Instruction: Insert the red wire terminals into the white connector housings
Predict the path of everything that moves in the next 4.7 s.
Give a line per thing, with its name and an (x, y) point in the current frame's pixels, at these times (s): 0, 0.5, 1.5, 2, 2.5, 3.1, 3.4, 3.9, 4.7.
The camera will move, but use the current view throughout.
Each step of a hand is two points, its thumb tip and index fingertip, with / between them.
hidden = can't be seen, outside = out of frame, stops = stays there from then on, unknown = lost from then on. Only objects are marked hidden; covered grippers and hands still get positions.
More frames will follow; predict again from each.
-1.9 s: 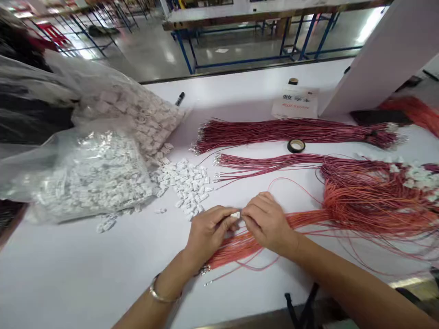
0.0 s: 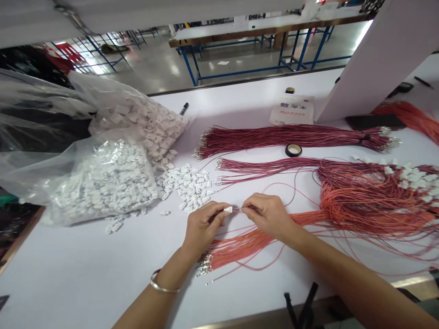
white connector housing: (228, 209) (231, 211) (232, 214) (234, 215) (235, 215) (235, 217) (234, 214) (309, 142) hidden
orange-red wire: (294, 187) (293, 186) (294, 188) (293, 188) (292, 189) (292, 189) (294, 188) (318, 188) hidden
dark red wire: (295, 186) (295, 184) (294, 184) (293, 184) (292, 184) (292, 184) (292, 182) (322, 173) hidden
left hand: (228, 211)/(232, 210) (229, 213)/(233, 211) (230, 215)/(235, 213) (231, 217)/(236, 213) (235, 217)/(239, 215) (234, 218)/(239, 215) (233, 216)/(237, 214) (209, 201)/(212, 191) (205, 202)/(208, 200)
right hand: (246, 208)/(245, 213) (246, 209)/(245, 217) (248, 212)/(248, 221) (246, 212)/(246, 222) (242, 214)/(243, 222) (242, 214)/(243, 224) (243, 211)/(242, 216) (325, 162)/(318, 161) (272, 217)/(273, 224)

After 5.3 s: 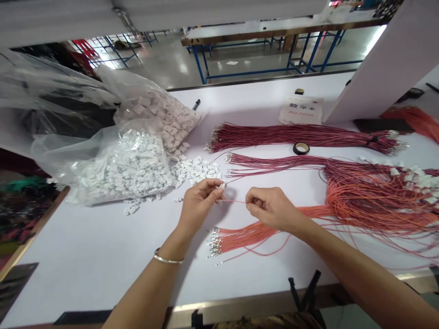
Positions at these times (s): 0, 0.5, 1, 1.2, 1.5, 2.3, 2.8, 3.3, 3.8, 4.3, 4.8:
white connector housing: (222, 186) (231, 193) (233, 196) (235, 199) (235, 195) (236, 196) (235, 195) (237, 196) (240, 199) stops
orange-red wire: (298, 208) (296, 205) (295, 202) (295, 202) stops
left hand: (224, 189)/(223, 186) (234, 194)/(233, 190) (238, 196)/(235, 196) (237, 196)/(234, 196) (234, 191)/(236, 193) (236, 196)/(238, 194) (236, 194)/(237, 193) (236, 195)/(238, 194) (239, 198)/(242, 197) stops
right hand: (249, 208)/(247, 211) (250, 195)/(248, 198) (251, 199)/(245, 202) (251, 199)/(247, 204) (250, 201)/(248, 207) (253, 198)/(250, 204) (252, 197)/(251, 204) (252, 199)/(254, 208) (251, 203)/(254, 211) stops

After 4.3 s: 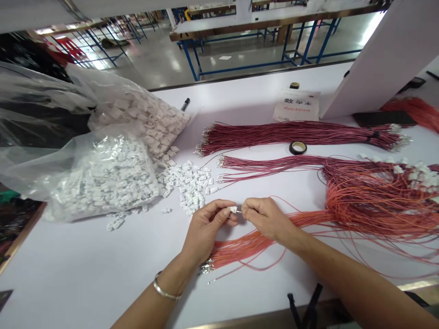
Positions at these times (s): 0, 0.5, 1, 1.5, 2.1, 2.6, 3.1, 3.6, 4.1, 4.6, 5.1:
white connector housing: (233, 209) (236, 212) (233, 209) (234, 210) (226, 202) (225, 201) (224, 201) (229, 204) (231, 207) stops
orange-red wire: (295, 207) (293, 206) (293, 206) (291, 204) (251, 204) (248, 203) (302, 208) (299, 208) stops
dark red wire: hidden hidden hidden hidden hidden (288, 168) (295, 178) (293, 179) (290, 179) stops
left hand: (232, 209)/(234, 207) (234, 210)/(237, 208) (231, 208)/(234, 206) (234, 209)/(236, 209) (226, 203)/(227, 201) (224, 202)/(226, 200) (223, 201)/(225, 199) (228, 204)/(229, 203) (230, 207)/(232, 206) (231, 207)/(232, 206) (233, 209)/(234, 207)
right hand: (246, 213)/(248, 222) (243, 214)/(247, 222) (240, 212)/(241, 217) (241, 212)/(242, 219) (255, 189)/(251, 190) (249, 176)/(249, 177) (239, 193)/(236, 192) (246, 205)/(245, 209) (247, 204)/(247, 211) stops

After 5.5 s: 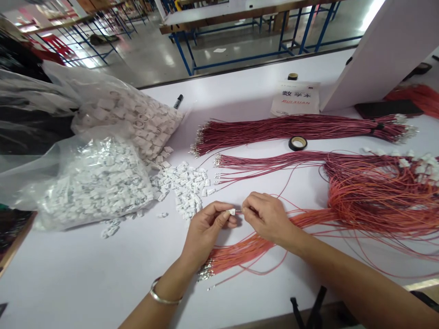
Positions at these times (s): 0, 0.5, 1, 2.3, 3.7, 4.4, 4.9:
white connector housing: (233, 212) (234, 213) (234, 211) (235, 213) outside hidden hidden
orange-red wire: hidden hidden hidden hidden hidden (302, 214) (297, 204)
left hand: (231, 213)/(232, 210) (234, 213)/(236, 211) (234, 212)/(235, 210) (236, 213)/(238, 214) (208, 194)/(212, 192) (209, 201)/(208, 197) (212, 204)/(212, 198)
right hand: (246, 209)/(248, 217) (245, 211)/(247, 219) (242, 209)/(243, 216) (242, 210)/(242, 217) (397, 181)/(383, 170) (256, 221)/(255, 225) (226, 207)/(225, 211)

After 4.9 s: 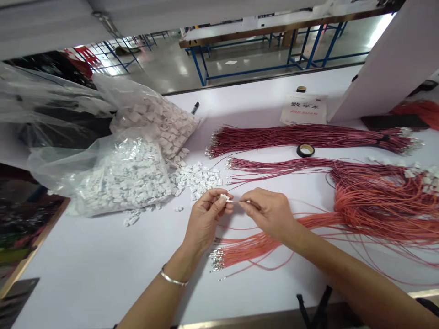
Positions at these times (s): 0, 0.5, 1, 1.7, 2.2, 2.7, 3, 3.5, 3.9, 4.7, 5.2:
white connector housing: (225, 197) (229, 201) (229, 203) (231, 202) (232, 202) (233, 204) (235, 205) (234, 205) (235, 205) (231, 203) (230, 202)
orange-red wire: (305, 203) (305, 191) (304, 191) (305, 190) (305, 189) (303, 189) (304, 189) (304, 190) (303, 190) (253, 200) (310, 199)
left hand: (228, 199)/(226, 194) (234, 202)/(231, 199) (231, 200)/(230, 201) (234, 204)/(232, 199) (235, 204)/(233, 201) (236, 206)/(235, 203) (237, 207)/(235, 205) (236, 207)/(235, 205) (239, 207)/(237, 205) (235, 203)/(234, 201) (233, 202)/(232, 200)
right hand: (240, 202)/(238, 207) (244, 199)/(247, 203) (242, 205)/(243, 209) (246, 201)/(246, 207) (246, 201)/(247, 207) (246, 202)/(247, 208) (244, 203)/(245, 210) (243, 203)/(244, 210) (245, 204)/(245, 211) (253, 178)/(252, 181) (254, 181)/(254, 184)

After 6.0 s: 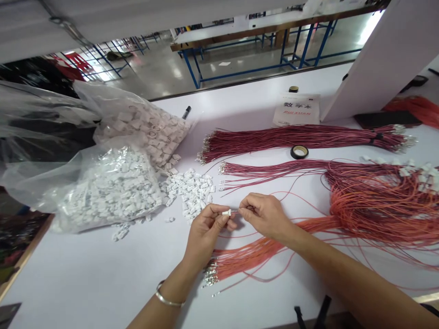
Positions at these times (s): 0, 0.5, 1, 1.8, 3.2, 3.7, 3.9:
white connector housing: (227, 213) (228, 214) (229, 216) (231, 215) (384, 109) hidden hidden
orange-red wire: (302, 198) (300, 197) (299, 199) (299, 199) (329, 202) hidden hidden
dark red wire: (294, 184) (294, 184) (293, 183) (295, 182) (346, 178) hidden hidden
left hand: (229, 214)/(228, 211) (230, 216)/(229, 214) (232, 218)/(231, 216) (234, 217)/(233, 216) (220, 211)/(216, 200) (212, 209)/(215, 206) (209, 208)/(214, 207)
right hand: (243, 210)/(243, 216) (244, 211)/(243, 217) (243, 215)/(243, 219) (240, 213)/(240, 218) (356, 156)/(350, 161) outside outside

